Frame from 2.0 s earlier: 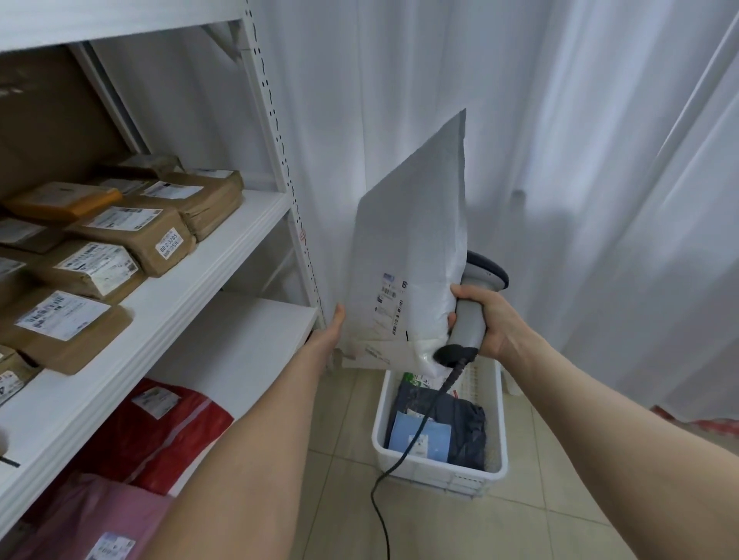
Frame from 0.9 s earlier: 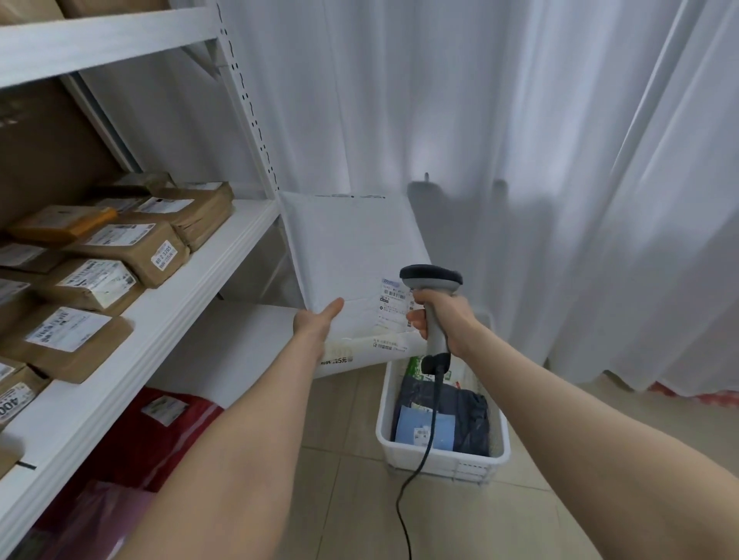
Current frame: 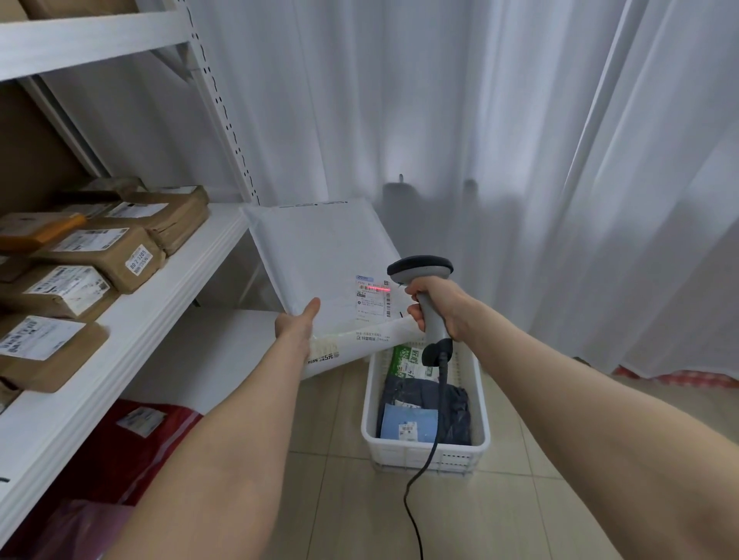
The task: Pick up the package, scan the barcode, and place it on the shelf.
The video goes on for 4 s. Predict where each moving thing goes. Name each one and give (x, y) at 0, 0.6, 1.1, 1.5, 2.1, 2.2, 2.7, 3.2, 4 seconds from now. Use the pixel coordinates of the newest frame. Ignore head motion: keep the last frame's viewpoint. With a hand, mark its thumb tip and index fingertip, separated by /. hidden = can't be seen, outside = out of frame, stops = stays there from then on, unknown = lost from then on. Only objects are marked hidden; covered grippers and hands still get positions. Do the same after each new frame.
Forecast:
white padded mailer: (329, 281) (331, 279) (331, 278) (330, 298) (292, 351) (272, 357) (229, 364) (179, 376) (165, 385)
corded barcode scanner: (428, 298) (425, 297) (419, 296) (411, 304) (340, 338) (324, 337) (276, 327) (240, 358) (242, 356)
left hand: (317, 297)/(300, 313) (317, 298)/(300, 312) (313, 297)/(296, 311) (302, 308)/(291, 324) (266, 359)/(265, 369) (258, 360)/(256, 367) (231, 347)/(231, 353) (194, 372)/(191, 377) (200, 381)/(189, 369)
right hand: (406, 298)/(410, 298) (402, 291)/(408, 296) (396, 294)/(402, 296) (388, 300)/(395, 302) (317, 331)/(325, 334) (304, 332)/(312, 334) (260, 323)/(268, 328) (227, 358)/(231, 359) (228, 355)/(234, 357)

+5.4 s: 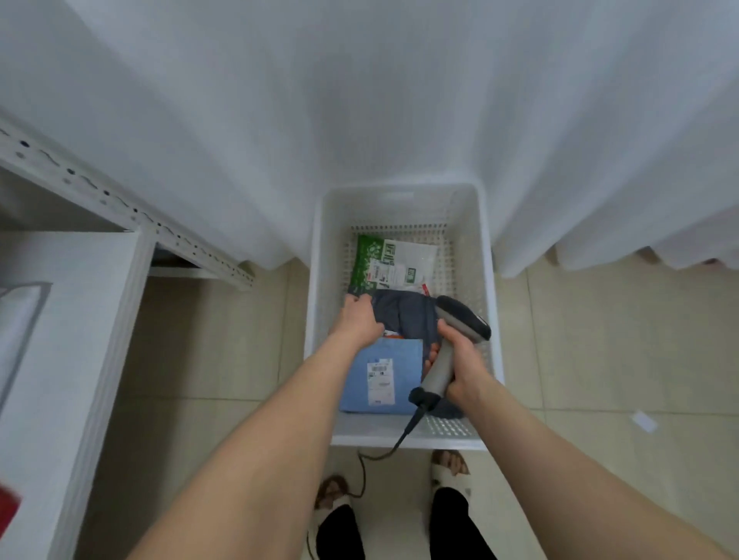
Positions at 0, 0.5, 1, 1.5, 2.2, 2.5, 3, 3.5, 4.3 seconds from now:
corded barcode scanner: (449, 346) (434, 353) (412, 352) (426, 311) (561, 309) outside hidden hidden hidden
light blue mailer: (382, 375) (382, 375) (381, 375) (368, 320) (301, 446) hidden hidden hidden hidden
left hand: (380, 322)/(368, 300) (391, 356)/(383, 342) (380, 360)/(375, 352) (350, 317)/(326, 302) (216, 381)/(216, 346) outside unknown
right hand: (431, 324)/(430, 340) (420, 341)/(420, 348) (401, 348)/(405, 349) (405, 306)/(405, 304) (510, 304)/(500, 266) unknown

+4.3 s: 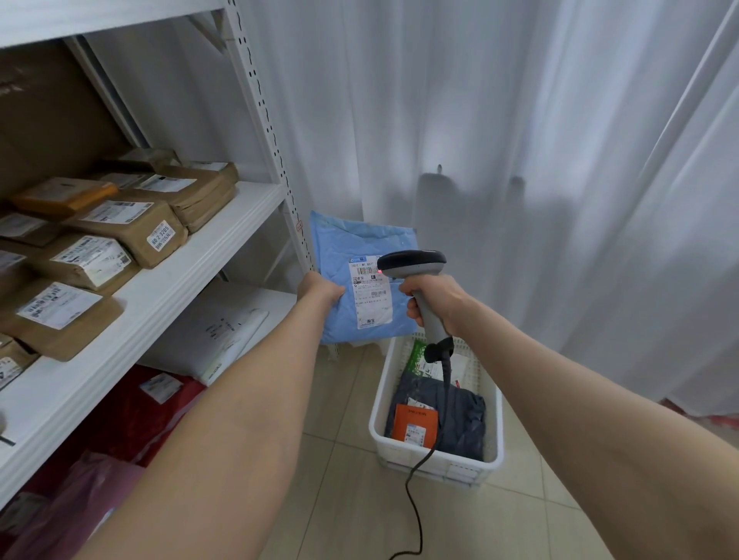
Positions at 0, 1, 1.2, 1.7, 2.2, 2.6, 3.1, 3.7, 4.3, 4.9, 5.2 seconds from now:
corded barcode scanner: (423, 293) (418, 287) (416, 285) (408, 304) (381, 430) (277, 553) outside outside outside outside outside
light blue mailer: (365, 281) (347, 260) (342, 260) (332, 288) (285, 445) outside outside outside outside outside outside
left hand: (343, 288)/(328, 285) (321, 273)/(313, 268) (318, 273)/(309, 270) (313, 300)/(301, 295) (256, 466)/(254, 455) outside outside outside outside outside outside
right hand: (402, 293)/(406, 294) (399, 287)/(404, 286) (398, 287)/(400, 285) (384, 304)/(391, 302) (351, 436)/(360, 428) outside outside outside outside outside outside

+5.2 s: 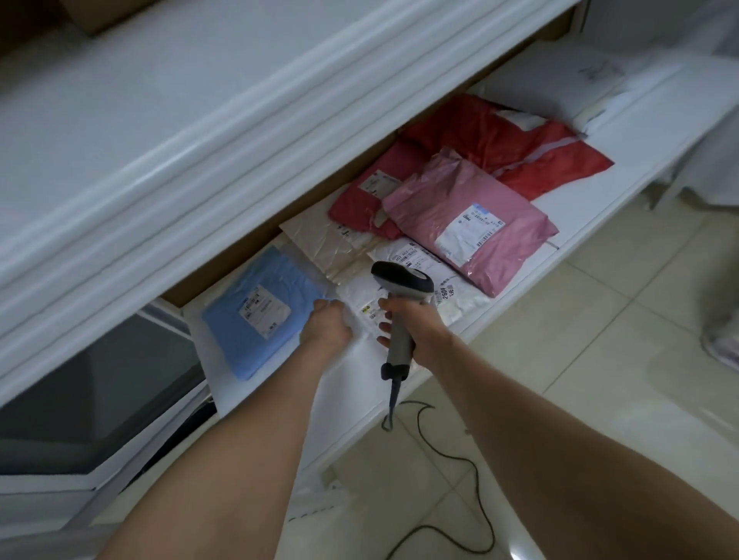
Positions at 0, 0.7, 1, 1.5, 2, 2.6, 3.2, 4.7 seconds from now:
corded barcode scanner: (402, 308) outside outside outside outside outside outside hidden
left hand: (342, 325)/(338, 302) outside outside outside outside outside outside unknown
right hand: (378, 310)/(383, 307) outside outside outside outside outside outside unknown

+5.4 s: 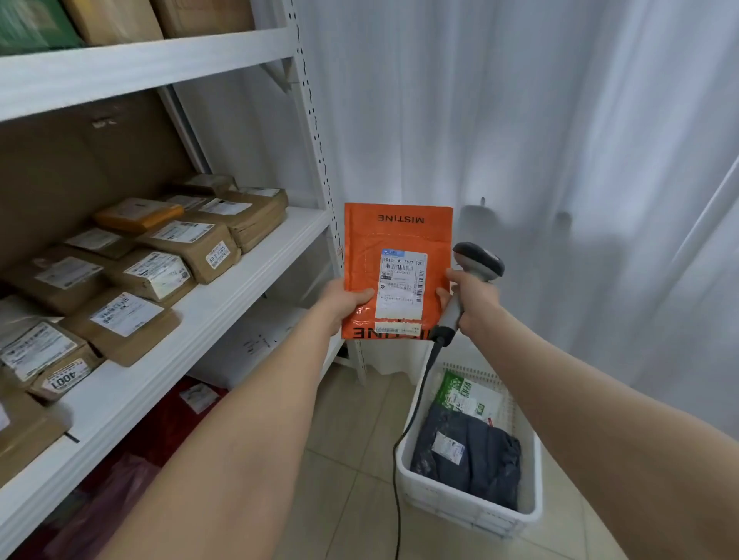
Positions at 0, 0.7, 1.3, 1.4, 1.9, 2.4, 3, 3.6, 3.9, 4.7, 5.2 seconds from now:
corded barcode scanner: (464, 289) (439, 311) (436, 314) (433, 322) (368, 384) (316, 493) outside outside outside outside outside
orange mailer: (397, 272) (375, 295) (375, 303) (368, 311) (315, 368) (254, 478) outside outside outside outside outside
left hand: (376, 292)/(370, 284) (355, 307)/(350, 307) (354, 313)/(347, 314) (345, 320)/(341, 319) (289, 402)/(292, 391) (222, 554)/(224, 549) outside outside outside outside outside/(259, 542)
right hand: (442, 275)/(450, 278) (419, 311)/(421, 310) (412, 312)/(416, 312) (409, 320)/(416, 317) (346, 381)/(358, 377) (290, 492)/(308, 487) outside outside outside outside outside

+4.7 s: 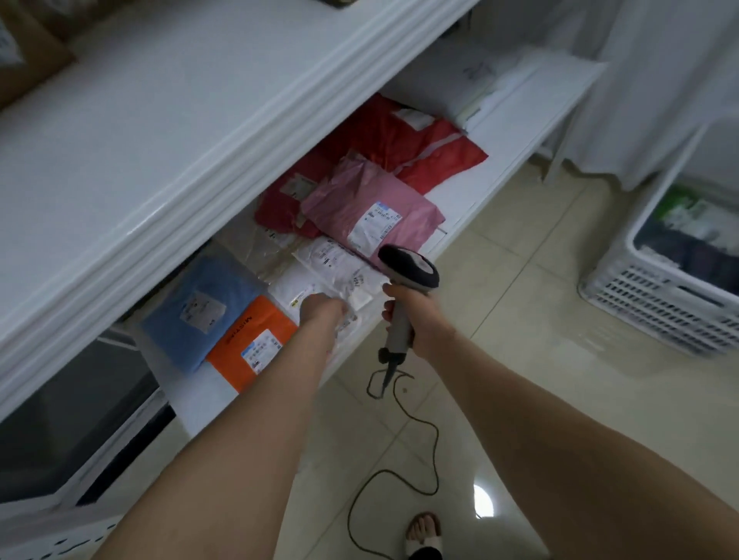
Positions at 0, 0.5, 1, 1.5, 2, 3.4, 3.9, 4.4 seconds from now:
corded barcode scanner: (404, 297) outside outside outside outside outside outside outside
dark gray plastic mailer bag: (687, 256) (687, 256) (687, 256) (687, 256) (687, 256) outside outside outside
left hand: (345, 306)/(332, 300) (617, 220)/(583, 207) outside outside outside/(719, 212) outside outside outside
right hand: (381, 296)/(386, 292) (734, 220)/outside outside outside outside outside outside outside

